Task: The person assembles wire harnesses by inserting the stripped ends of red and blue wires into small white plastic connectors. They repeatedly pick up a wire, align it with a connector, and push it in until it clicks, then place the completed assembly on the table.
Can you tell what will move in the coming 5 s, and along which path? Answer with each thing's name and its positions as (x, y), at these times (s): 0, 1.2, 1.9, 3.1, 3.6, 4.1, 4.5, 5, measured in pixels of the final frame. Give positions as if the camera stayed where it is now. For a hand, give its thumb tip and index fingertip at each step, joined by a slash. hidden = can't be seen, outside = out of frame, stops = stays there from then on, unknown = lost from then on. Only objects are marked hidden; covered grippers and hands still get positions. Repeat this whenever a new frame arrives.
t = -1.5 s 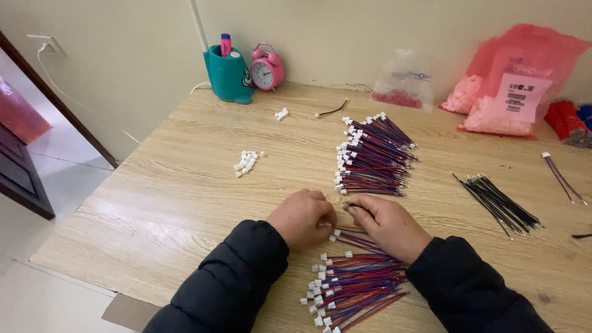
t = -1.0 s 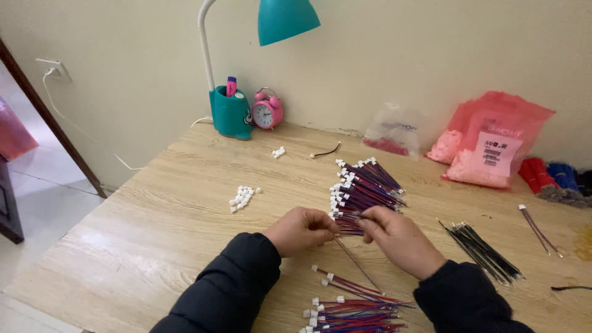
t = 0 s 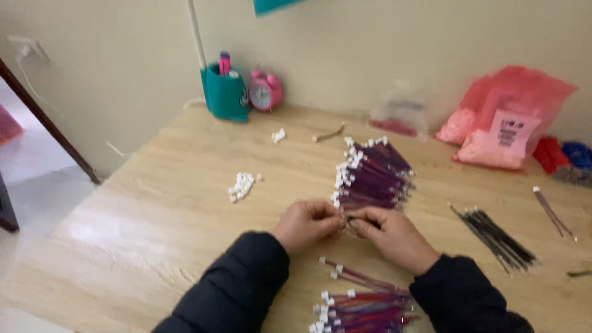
left hand: (342, 222)/(342, 218) (334, 212)/(338, 213) (334, 212)/(340, 213) (338, 216)/(341, 216) (337, 215)/(340, 214) (337, 214)/(339, 214) (337, 214)/(339, 213) (341, 217)/(343, 217)

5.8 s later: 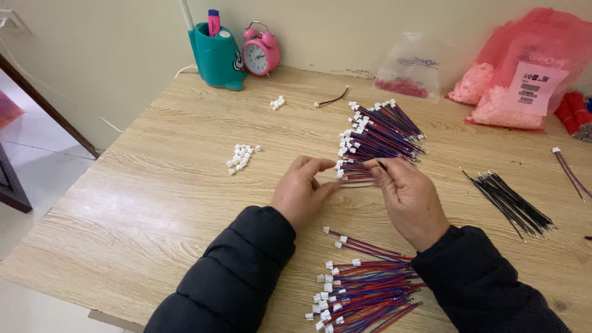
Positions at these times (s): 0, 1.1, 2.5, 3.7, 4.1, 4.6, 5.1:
small bunch of black wires: (379, 166) (350, 188) (367, 187) (368, 189) (366, 192) (363, 190) (360, 189)
red-blue wire pair with white connector: (360, 241) (346, 201) (348, 192) (349, 194) (348, 196) (352, 188) (352, 188)
left hand: (335, 185)/(332, 164) (336, 199)/(335, 192) (338, 189)/(343, 183) (339, 189)/(343, 186) (342, 191)/(346, 188) (337, 192)/(341, 176) (346, 243)/(344, 234)
right hand: (376, 166)/(366, 166) (353, 196)/(350, 192) (355, 194)/(354, 195) (354, 193)/(358, 196) (351, 195)/(354, 198) (373, 167)/(367, 167) (357, 193)/(353, 194)

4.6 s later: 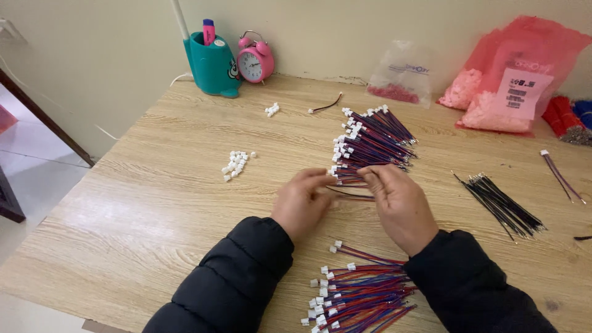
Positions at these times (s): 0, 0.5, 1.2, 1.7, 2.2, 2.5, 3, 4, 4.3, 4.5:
red-blue wire pair with white connector: (371, 255) (370, 254) (348, 209) (345, 205) (345, 202) stops
red-blue wire pair with white connector: (368, 259) (368, 259) (368, 259) (368, 259) (368, 259) (368, 259) (368, 259) (364, 256) (343, 213) (343, 209)
left hand: (332, 197)/(336, 180) (342, 247)/(339, 238) (337, 199)/(339, 195) (335, 196)/(338, 192) (336, 194)/(339, 191) (334, 194)/(338, 190) (337, 198)/(340, 192) (327, 254)/(333, 239) (331, 224)/(333, 217) (332, 209)/(333, 201)
right hand: (366, 171)/(360, 172) (351, 198)/(348, 198) (347, 198)/(341, 200) (348, 197)/(346, 195) (347, 197)/(344, 196) (350, 200)/(349, 198) (350, 200)/(350, 198) (355, 190)/(353, 188) (351, 196)/(345, 196) (350, 201)/(346, 199)

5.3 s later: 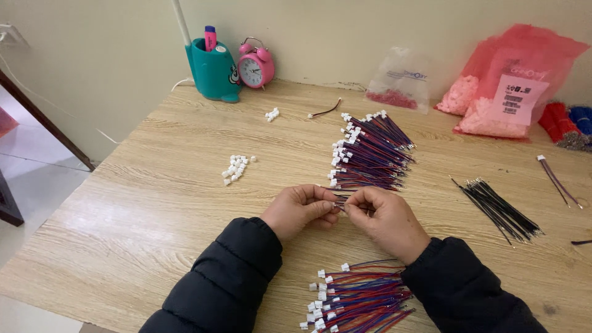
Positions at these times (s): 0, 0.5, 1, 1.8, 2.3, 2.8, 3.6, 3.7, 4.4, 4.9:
red-blue wire pair with white connector: (340, 207) (341, 207) (341, 206) (342, 207) (345, 201) (359, 204) stops
red-blue wire pair with white connector: (376, 263) (376, 263) (376, 263) (376, 263) (376, 263) (385, 262) (390, 268) (390, 267) (383, 227) (376, 218)
thick bunch of black wires: (498, 210) (498, 210) (498, 210) (498, 210) (498, 210) (480, 192) (476, 193) (477, 192) (488, 189) (492, 174)
left hand: (331, 207)/(335, 200) (332, 205)/(336, 199) (331, 203)/(335, 199) (336, 206)/(339, 200) (328, 194)/(332, 189) (343, 268)/(346, 246) (352, 270)/(353, 257) (352, 269)/(351, 258) (346, 244)/(342, 240) (349, 223)/(349, 218)
right hand: (347, 210)/(347, 209) (347, 208)/(348, 207) (346, 208)/(347, 206) (345, 209)/(347, 209) (365, 197)/(363, 186) (471, 205)/(485, 206) (465, 205)/(484, 200) (466, 207)/(482, 202) (497, 202)/(500, 205) (488, 185)/(499, 193)

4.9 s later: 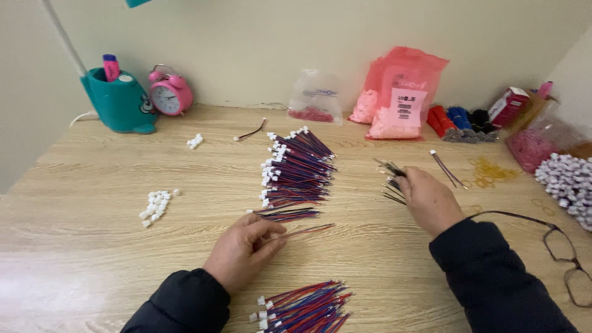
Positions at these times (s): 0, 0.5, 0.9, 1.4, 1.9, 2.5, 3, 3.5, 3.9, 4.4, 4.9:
red-blue wire pair with white connector: (303, 231) (272, 240) stops
thick bunch of black wires: (396, 172) (283, 210) (280, 207) (280, 212) (276, 218) (286, 214) (284, 214) (283, 216) (292, 224) (337, 175) (293, 224)
left hand: (283, 240)/(284, 235) (275, 221)/(272, 216) (274, 218)/(268, 212) (268, 217)/(262, 206) (263, 213)/(262, 210) (271, 223)/(271, 229) (265, 219)/(265, 223) (274, 223)/(274, 222) (275, 225)/(275, 223) (273, 223)/(271, 222) (277, 227)/(275, 223)
right hand: (397, 182)/(406, 187) (298, 215)/(299, 207) (292, 217)/(291, 212) (289, 223)/(287, 213) (283, 227)/(295, 231) (299, 220)/(298, 219) (290, 223)/(288, 215) (284, 225)/(274, 220) (284, 225)/(289, 235) (335, 169)/(326, 177) (286, 234)/(283, 227)

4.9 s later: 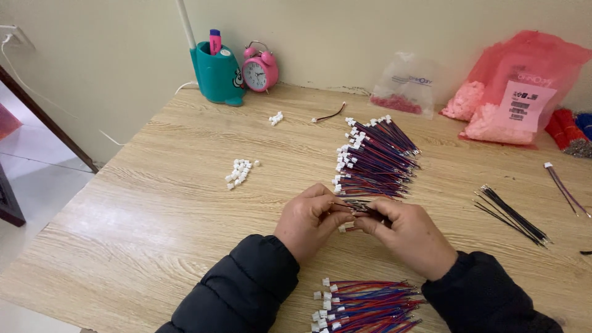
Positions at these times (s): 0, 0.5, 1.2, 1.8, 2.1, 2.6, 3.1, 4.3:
red-blue wire pair with white connector: (356, 228) (356, 228) (356, 228) (356, 228) (361, 227) (358, 221) (367, 231) (366, 213)
left hand: (350, 214)/(349, 210) (348, 210)/(347, 209) (347, 213)/(350, 213) (344, 222)/(342, 202) (344, 235)/(343, 226) (340, 228)/(344, 222) (348, 228)/(347, 223) (349, 212)/(351, 211)
right hand: (358, 223)/(355, 216) (362, 212)/(357, 203) (359, 216)/(350, 202) (361, 214)/(358, 206) (363, 214)/(358, 208) (360, 218)/(359, 213) (361, 216)/(361, 212) (358, 213)/(356, 211)

